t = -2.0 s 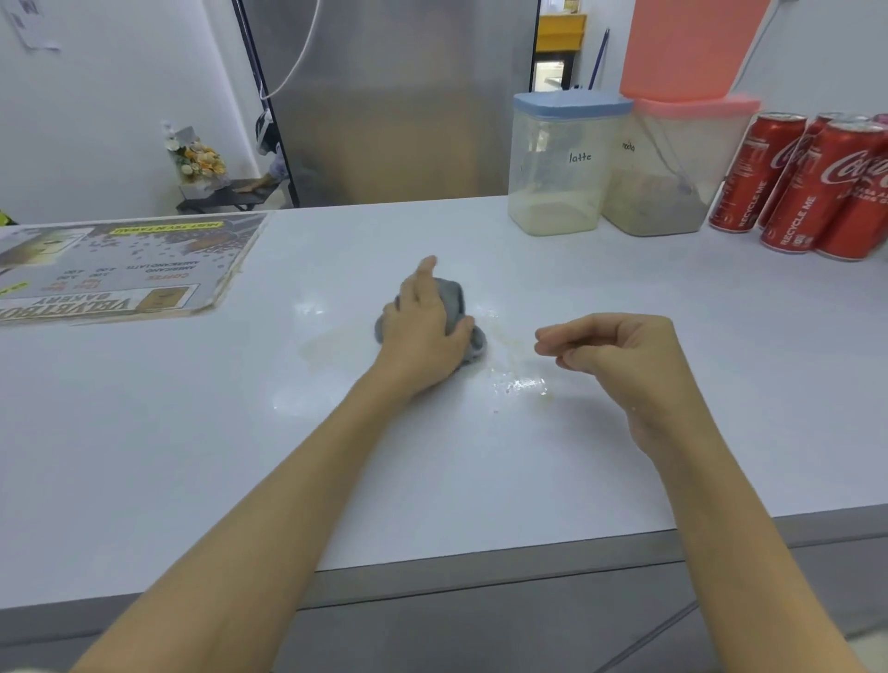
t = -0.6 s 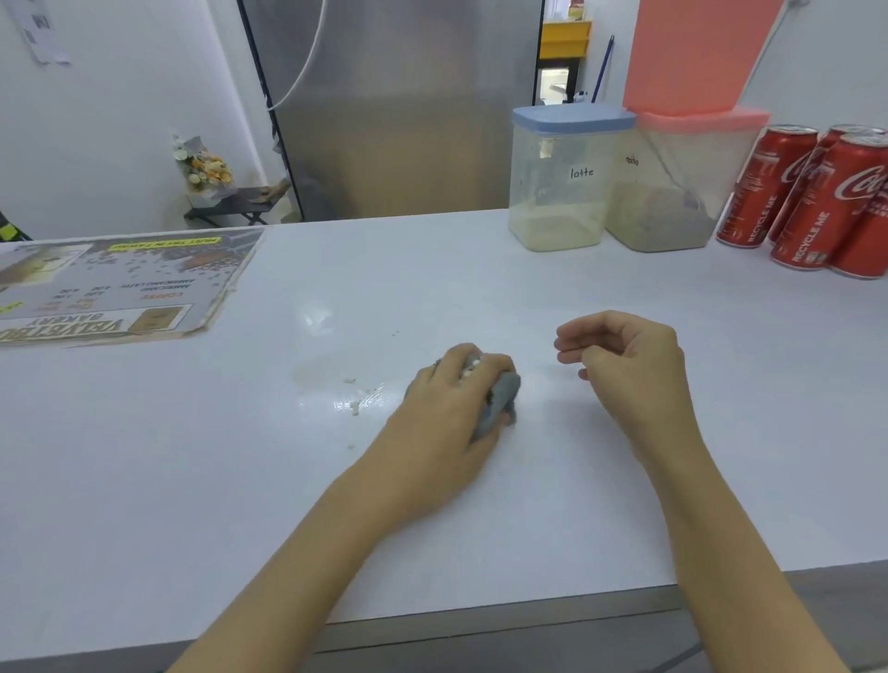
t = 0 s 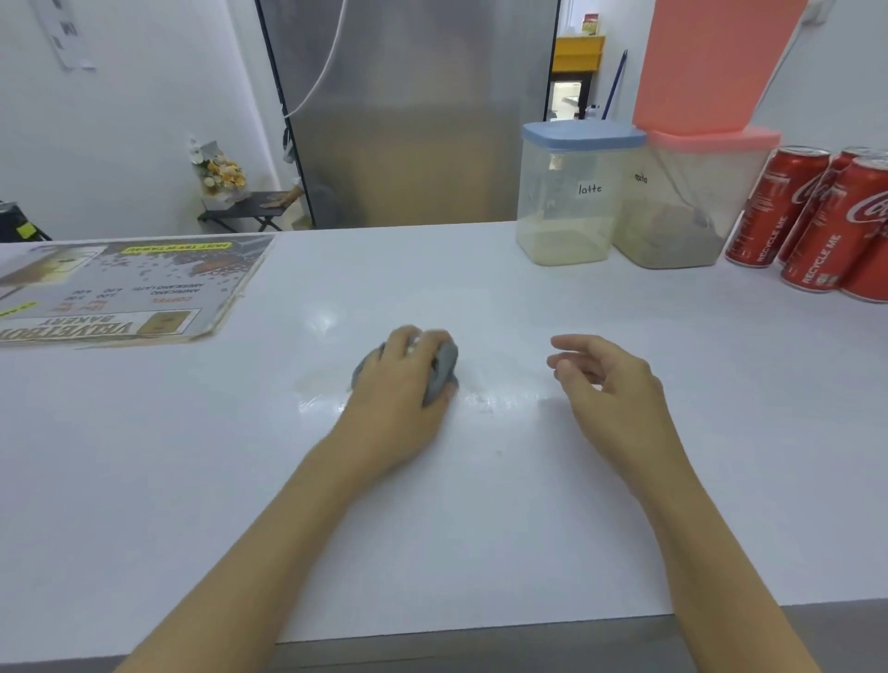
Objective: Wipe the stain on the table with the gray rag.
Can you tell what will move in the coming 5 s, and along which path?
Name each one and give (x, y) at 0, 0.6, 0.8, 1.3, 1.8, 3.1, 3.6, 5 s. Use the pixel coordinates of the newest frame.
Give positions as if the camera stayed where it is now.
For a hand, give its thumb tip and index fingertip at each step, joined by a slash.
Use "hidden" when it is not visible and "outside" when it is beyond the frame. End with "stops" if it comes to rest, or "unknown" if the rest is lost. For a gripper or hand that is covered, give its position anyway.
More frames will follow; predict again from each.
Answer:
gray rag: (413, 368) (390, 328) (448, 360) (495, 366) (295, 352) (410, 394) (425, 400) (490, 301)
left hand: (448, 379)/(451, 347) (428, 342)/(423, 319) (476, 379)/(481, 350) (507, 380)/(517, 353) (331, 331)/(316, 310) (408, 358)/(383, 291) (401, 368)/(446, 347) (507, 310)/(515, 281)
right hand: (566, 359)/(546, 337) (506, 308)/(487, 293) (534, 297)/(514, 282) (531, 309)/(514, 289) (480, 314)/(463, 302) (425, 363)/(428, 342) (426, 366)/(429, 363) (569, 305)/(551, 285)

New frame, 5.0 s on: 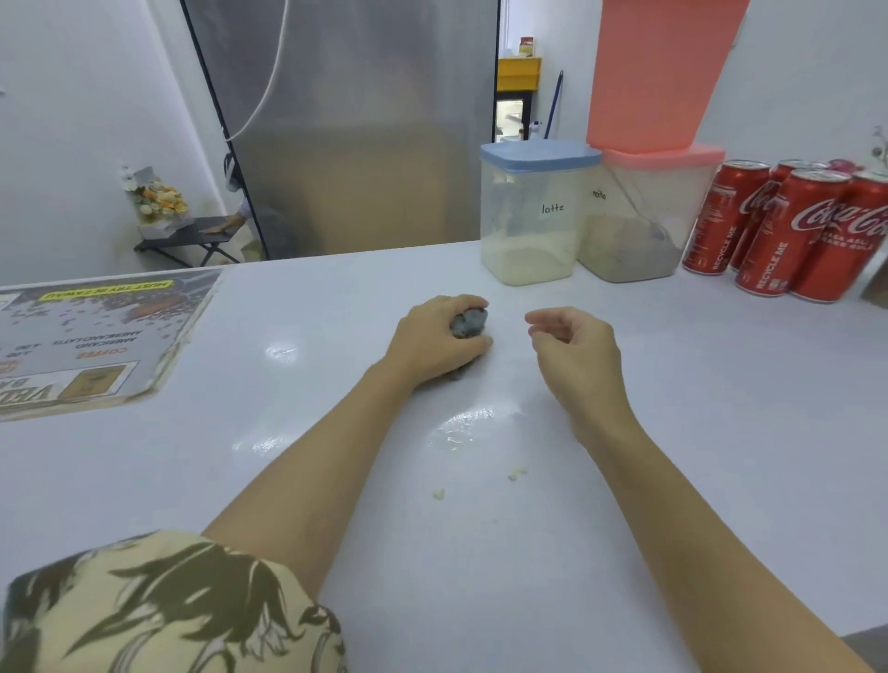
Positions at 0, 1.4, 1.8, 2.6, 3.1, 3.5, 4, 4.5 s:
gray rag: (463, 329) (315, 494) (428, 478) (365, 391) (513, 442) (483, 448) (462, 477) (448, 496)
left hand: (483, 338)/(487, 307) (327, 451)/(345, 392) (528, 503)/(432, 404) (387, 365)/(372, 326) (505, 467)/(541, 383) (470, 451)/(468, 395) (409, 476)/(421, 359) (374, 393)/(379, 325)
right hand: (548, 331)/(527, 311) (503, 352)/(479, 343) (500, 352)/(480, 346) (514, 341)/(491, 340) (524, 335)/(499, 333) (484, 418)/(455, 393) (439, 516)/(416, 405) (428, 517)/(410, 474)

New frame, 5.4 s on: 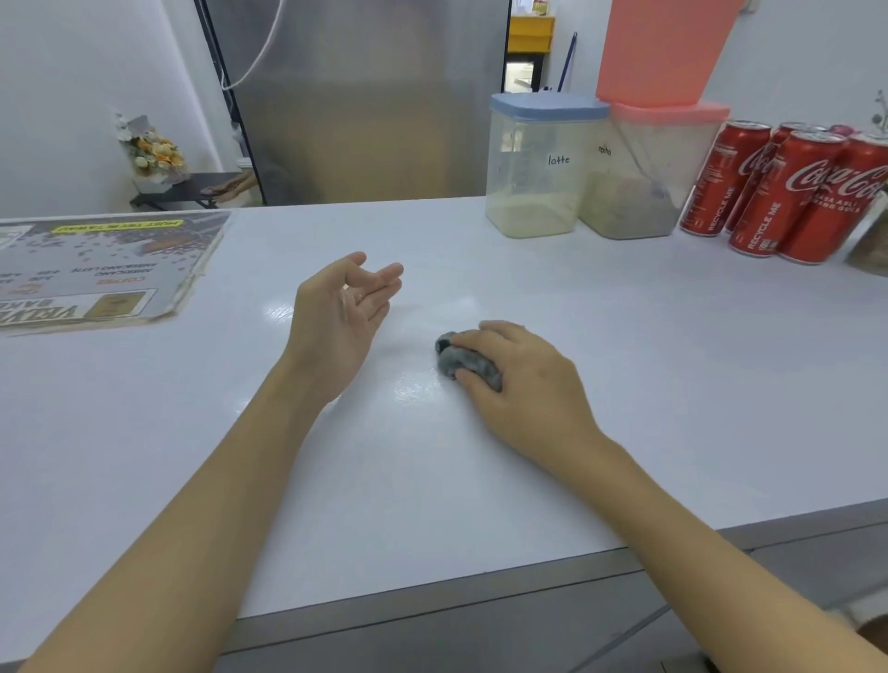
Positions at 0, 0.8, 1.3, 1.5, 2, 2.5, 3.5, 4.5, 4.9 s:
gray rag: (472, 364) (406, 391) (394, 302) (327, 347) (328, 319) (476, 405) (500, 293) (589, 240) (687, 249)
left hand: (371, 284)/(376, 257) (354, 268)/(360, 251) (244, 240)/(243, 226) (249, 260)/(247, 249) (284, 258)/(289, 248) (310, 293)/(326, 288) (446, 249)/(441, 238) (539, 231)/(529, 224) (570, 248)/(557, 239)
right hand: (459, 367)/(447, 333) (392, 399)/(366, 380) (386, 308)/(380, 289) (318, 369)/(300, 352) (324, 330)/(309, 313) (460, 429)/(436, 403) (486, 305)/(470, 289) (582, 246)/(573, 237) (683, 249)/(674, 243)

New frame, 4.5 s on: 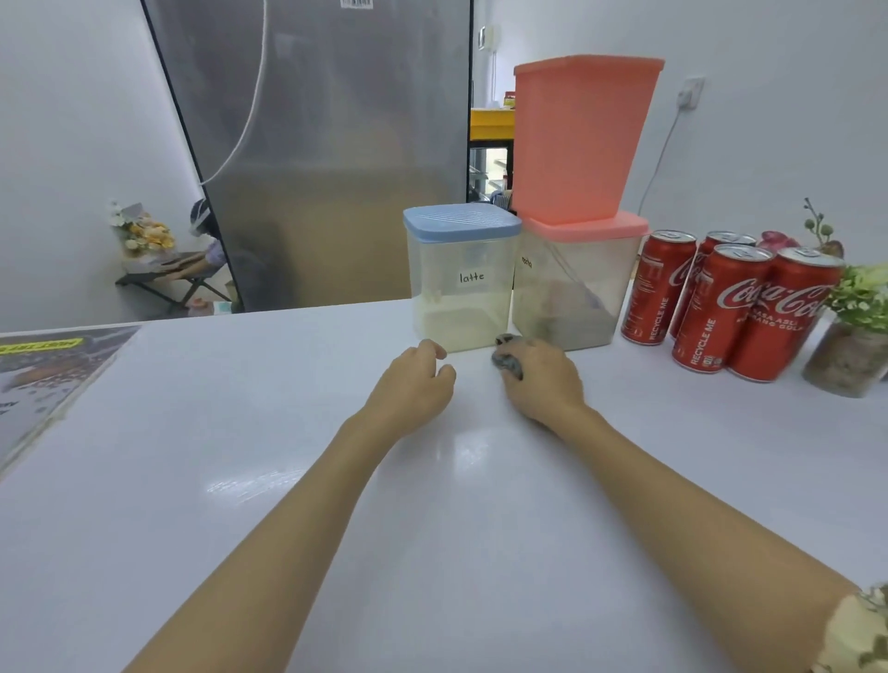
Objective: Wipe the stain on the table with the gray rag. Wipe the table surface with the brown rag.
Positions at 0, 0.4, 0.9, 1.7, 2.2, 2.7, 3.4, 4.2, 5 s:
gray rag: (512, 359) (622, 366) (723, 525) outside stops
brown rag: outside outside outside outside outside outside (664, 528) (650, 511) (641, 509)
left hand: (445, 360)/(441, 347) (481, 378)/(473, 362) (613, 397)/(598, 374) outside/(872, 426) outside outside (508, 404)/(560, 383) (600, 422)/(571, 379) (515, 418)/(490, 379)
right hand: (507, 365)/(498, 353) (618, 367)/(610, 357) (730, 563)/(689, 526) outside outside outside (689, 501)/(659, 440) (679, 515)/(692, 440) (548, 498)/(548, 438)

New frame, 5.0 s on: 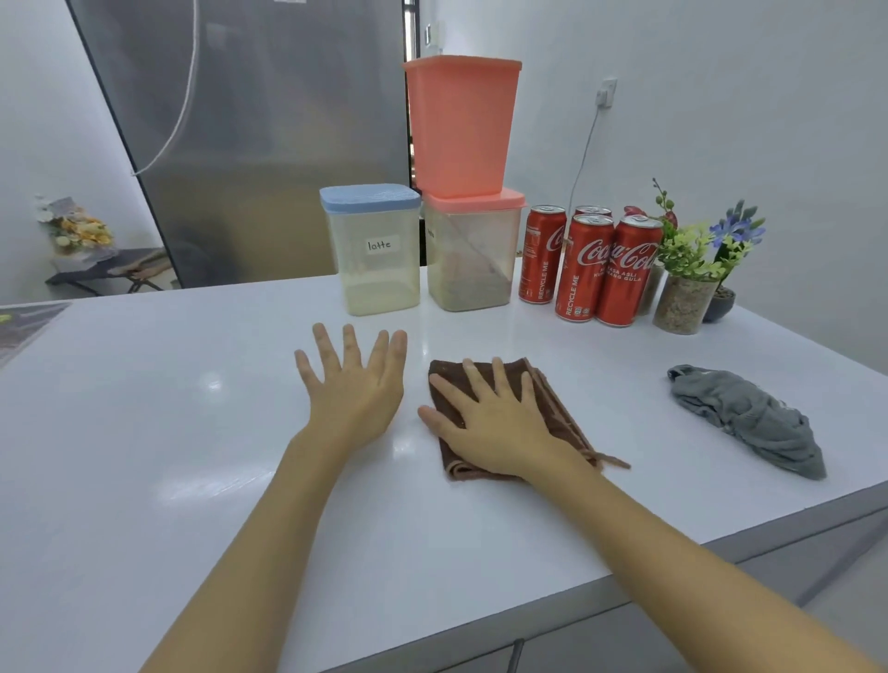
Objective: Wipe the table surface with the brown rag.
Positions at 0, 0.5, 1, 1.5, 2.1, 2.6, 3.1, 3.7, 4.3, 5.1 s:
brown rag: (505, 419) (561, 408) (613, 437) (578, 448) (534, 339) (484, 362) (411, 461) (461, 496) (367, 510) (490, 386)
left hand: (396, 347)/(384, 323) (412, 360)/(405, 342) (442, 363)/(435, 342) (417, 350)/(410, 332) (391, 323)/(399, 319) (380, 325)/(379, 337) (307, 365)/(310, 368) (205, 416)/(221, 389) (223, 419)/(238, 400) (337, 373)/(334, 360)
right hand: (423, 408)/(434, 369) (492, 393)/(494, 360) (550, 415)/(539, 379) (514, 429)/(504, 390) (489, 320)/(490, 301) (433, 344)/(430, 319) (339, 445)/(322, 412) (403, 453)/(386, 414) (269, 487)/(283, 434) (434, 370)/(433, 347)

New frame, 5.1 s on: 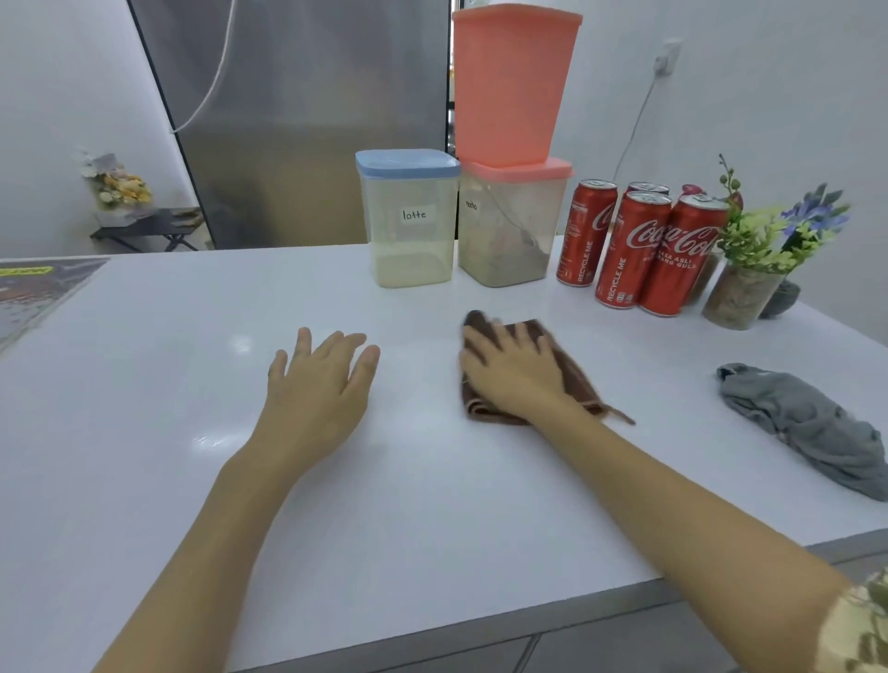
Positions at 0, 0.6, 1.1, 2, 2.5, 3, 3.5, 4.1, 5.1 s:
brown rag: (522, 370) (333, 469) (285, 455) outside (86, 388) (268, 352) (408, 339) (321, 303) (246, 300)
left hand: (367, 347)/(363, 333) (71, 346)/(103, 329) outside/(31, 346) outside outside (152, 282)/(177, 284) (215, 286)/(234, 290) (195, 302)/(198, 294) (281, 281)/(268, 261)
right hand: (465, 350)/(465, 326) (237, 427)/(300, 386) (193, 430)/(224, 387) outside outside (208, 345)/(232, 316) (357, 324)/(370, 299) (274, 289)/(289, 273) (314, 274)/(327, 246)

